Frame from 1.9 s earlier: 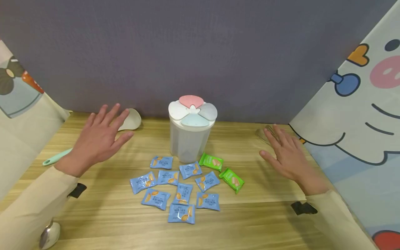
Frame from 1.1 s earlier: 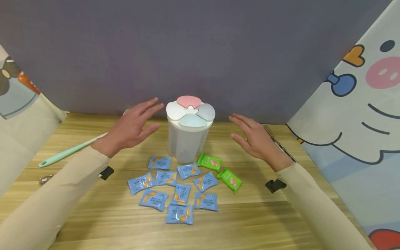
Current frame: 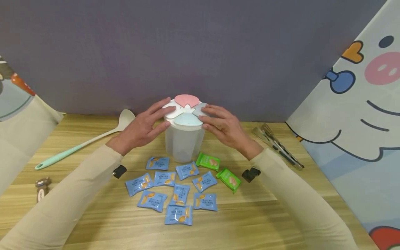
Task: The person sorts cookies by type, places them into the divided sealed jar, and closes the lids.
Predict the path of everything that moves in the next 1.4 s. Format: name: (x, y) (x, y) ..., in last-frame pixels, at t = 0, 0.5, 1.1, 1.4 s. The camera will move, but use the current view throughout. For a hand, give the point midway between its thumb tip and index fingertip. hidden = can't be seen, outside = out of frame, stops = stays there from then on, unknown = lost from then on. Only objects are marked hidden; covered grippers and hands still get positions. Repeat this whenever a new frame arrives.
right hand: (203, 123) (202, 123) (203, 118) (203, 114)

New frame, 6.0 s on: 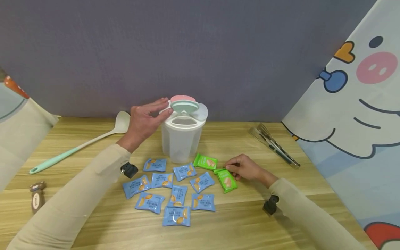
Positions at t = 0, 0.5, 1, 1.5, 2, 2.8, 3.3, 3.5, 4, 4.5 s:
green cookie packet: (226, 181) (227, 183) (230, 174) (233, 155) (230, 131) (210, 110) (197, 107) (193, 110) (188, 118) (186, 124)
right hand: (227, 169) (231, 171) (239, 164) (244, 144) (244, 122) (227, 101) (214, 98) (210, 102) (205, 111) (198, 116)

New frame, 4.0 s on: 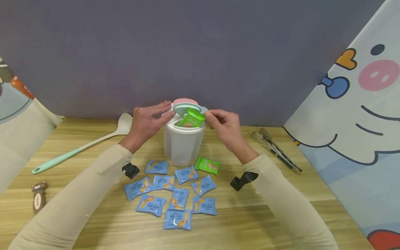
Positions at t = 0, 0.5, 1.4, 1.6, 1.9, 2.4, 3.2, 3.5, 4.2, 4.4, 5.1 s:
green cookie packet: (191, 120) (189, 127) (184, 154) stops
green cookie packet: (208, 166) (208, 166) (208, 166) (208, 166) (208, 166) (208, 166) (208, 166) (208, 165) (209, 163) (211, 162) (219, 152)
right hand: (208, 114) (201, 119) (203, 119) (208, 119) (218, 124) (225, 145) (220, 164) (220, 165) (221, 167) (223, 166) (230, 153)

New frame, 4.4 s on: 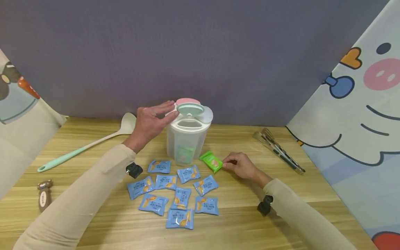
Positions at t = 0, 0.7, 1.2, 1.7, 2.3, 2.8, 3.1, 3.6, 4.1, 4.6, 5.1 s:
green cookie packet: (212, 162) (220, 153) (219, 146) (219, 138) (211, 123) (203, 118) (197, 116) (193, 117) (195, 124) (184, 155) (184, 155)
right hand: (224, 166) (232, 153) (233, 144) (235, 134) (228, 115) (219, 109) (213, 108) (210, 109) (208, 115) (209, 109) (206, 112)

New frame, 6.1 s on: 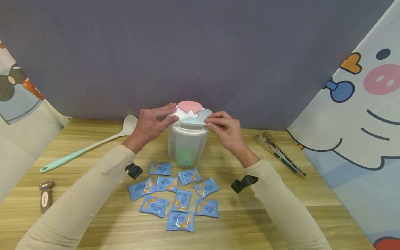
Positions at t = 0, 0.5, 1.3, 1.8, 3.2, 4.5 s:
green cookie packet: (185, 156) (185, 156) (185, 156) (185, 156) (183, 157) (177, 150)
right hand: (208, 124) (209, 125) (206, 125) (206, 127) (214, 116) (214, 117)

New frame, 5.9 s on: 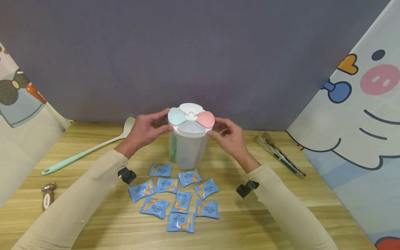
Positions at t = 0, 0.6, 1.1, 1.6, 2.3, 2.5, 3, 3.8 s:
right hand: (213, 126) (212, 125) (210, 129) (209, 130) (207, 129) (208, 129) (207, 123) (207, 116)

